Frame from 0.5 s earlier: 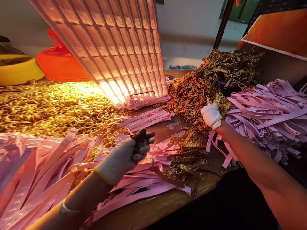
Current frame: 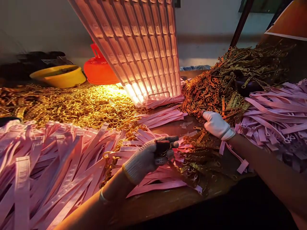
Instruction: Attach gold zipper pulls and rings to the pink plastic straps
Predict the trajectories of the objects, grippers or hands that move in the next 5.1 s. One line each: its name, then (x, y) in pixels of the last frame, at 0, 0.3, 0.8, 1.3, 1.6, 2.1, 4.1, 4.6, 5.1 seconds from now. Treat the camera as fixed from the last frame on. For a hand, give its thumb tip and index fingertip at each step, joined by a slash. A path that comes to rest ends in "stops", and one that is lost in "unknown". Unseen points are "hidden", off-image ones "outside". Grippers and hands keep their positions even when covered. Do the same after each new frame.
pink plastic strap: hidden hidden hidden hidden hidden (172, 116) (160, 133) hidden hidden
gold zipper pull: (201, 118) (178, 134) (177, 138) (181, 132) (188, 126) (187, 123) (185, 133) hidden hidden
left hand: (170, 143)/(177, 138) (175, 148)/(181, 136) (176, 138)/(170, 148) (182, 131)/(179, 137) (189, 126)/(189, 127) (177, 107)/(175, 108) (140, 128)/(140, 128) (152, 130)/(158, 135) (168, 136)/(171, 134)
right hand: (203, 121)/(198, 120) (174, 143)/(173, 139) (183, 142)/(177, 137) (186, 138)/(184, 139) (190, 132)/(186, 133) (194, 132)/(189, 127) (189, 142)/(188, 139) unknown

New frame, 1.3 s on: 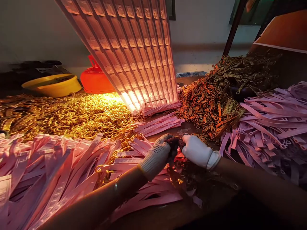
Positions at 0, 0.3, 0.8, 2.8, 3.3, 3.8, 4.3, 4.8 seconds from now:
pink plastic strap: hidden hidden (169, 124) (157, 143) hidden hidden hidden hidden
gold zipper pull: (178, 141) (185, 133) (185, 130) (183, 142) hidden hidden hidden hidden
gold zipper pull: hidden hidden hidden hidden hidden (216, 113) (194, 132) (176, 148)
left hand: (179, 140)/(176, 147) (187, 134)/(186, 136) (174, 114)/(173, 115) (135, 140)/(136, 139) (148, 141)/(155, 145) (165, 146)/(169, 143) (174, 155)/(179, 149) (173, 155)/(176, 159)
right hand: (184, 147)/(182, 148) (188, 140)/(184, 141) (192, 139)/(186, 135) (187, 151)/(186, 148) unknown

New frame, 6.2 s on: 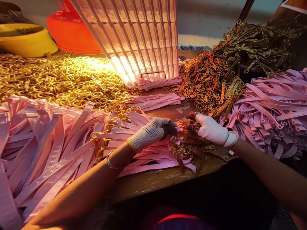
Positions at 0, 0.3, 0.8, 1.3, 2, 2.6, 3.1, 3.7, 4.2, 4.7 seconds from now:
gold zipper pull: (184, 123) (187, 119) (181, 126) (181, 125) (179, 127) (179, 126) (186, 125) (192, 118) (186, 119) (185, 121)
left hand: (178, 130)/(175, 134) (173, 126)/(176, 122) (177, 130)/(178, 133) (176, 127)/(178, 132) (170, 132)/(173, 134) (168, 132)/(173, 134) (182, 132)/(183, 134) (177, 128)/(182, 122) (182, 121)/(177, 126) (188, 122)/(184, 127)
right hand: (186, 129)/(186, 124) (191, 125)/(186, 120) (190, 132)/(184, 129) (185, 125)/(178, 122) (185, 127)/(179, 122) (188, 130)/(186, 130) (188, 127)/(188, 123) (195, 123)/(187, 117) (194, 127)/(183, 120) (190, 123)/(183, 121)

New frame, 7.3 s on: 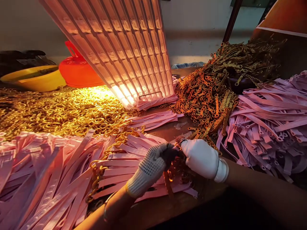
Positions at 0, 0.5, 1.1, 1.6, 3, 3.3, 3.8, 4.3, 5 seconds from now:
pink plastic strap: (161, 146) (153, 142) hidden hidden hidden hidden hidden hidden hidden
pink plastic strap: hidden hidden hidden hidden hidden (149, 120) (162, 132) (164, 134) (158, 140)
gold zipper pull: hidden hidden (202, 130) (186, 132) (187, 128) (187, 130) (179, 141) (182, 144) (186, 144)
left hand: (174, 150)/(174, 158) (141, 139)/(143, 139) (162, 141)/(168, 137) (179, 145)/(172, 155) unknown
right hand: (188, 151)/(183, 150) (191, 152)/(187, 153) (208, 134)/(206, 136) (187, 139)/(183, 135) (197, 140)/(190, 136) (194, 140)/(185, 134) (186, 148)/(182, 144) (192, 149)/(187, 146) (191, 152)/(190, 150)

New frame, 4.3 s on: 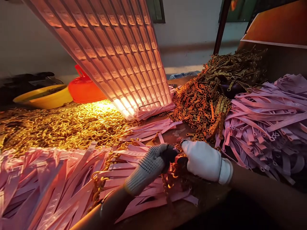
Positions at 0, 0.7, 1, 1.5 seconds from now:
pink plastic strap: (162, 141) (156, 147) (156, 151) hidden
left hand: (174, 152)/(175, 159) (137, 147)/(139, 144) (136, 147)/(139, 143) (163, 153)/(167, 146)
right hand: (189, 154)/(184, 151) (188, 157)/(187, 155) (207, 132)/(204, 133) (204, 135)/(201, 134)

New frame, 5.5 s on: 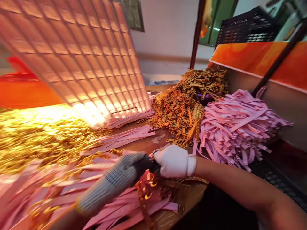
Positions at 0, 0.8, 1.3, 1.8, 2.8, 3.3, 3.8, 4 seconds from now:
pink plastic strap: (139, 155) (139, 162) (139, 162) (122, 160) hidden hidden hidden hidden
gold zipper pull: (153, 160) (153, 159) (154, 160) (162, 155) hidden hidden hidden hidden
gold zipper pull: hidden hidden hidden hidden (192, 123) (150, 153) (156, 153) (155, 153)
left hand: (153, 155)/(147, 165) (144, 166)/(146, 172) (147, 165)/(148, 176) (76, 161)/(82, 161) (141, 157)/(144, 162) (139, 161)/(143, 159) (152, 157)/(149, 159) (153, 160)/(150, 165)
right hand: (155, 169)/(157, 164) (163, 164)/(158, 162) (160, 165)/(160, 165) (160, 166)/(164, 163) (192, 124)/(191, 123) (160, 155)/(155, 153) (164, 161)/(157, 161) (163, 163)/(156, 162)

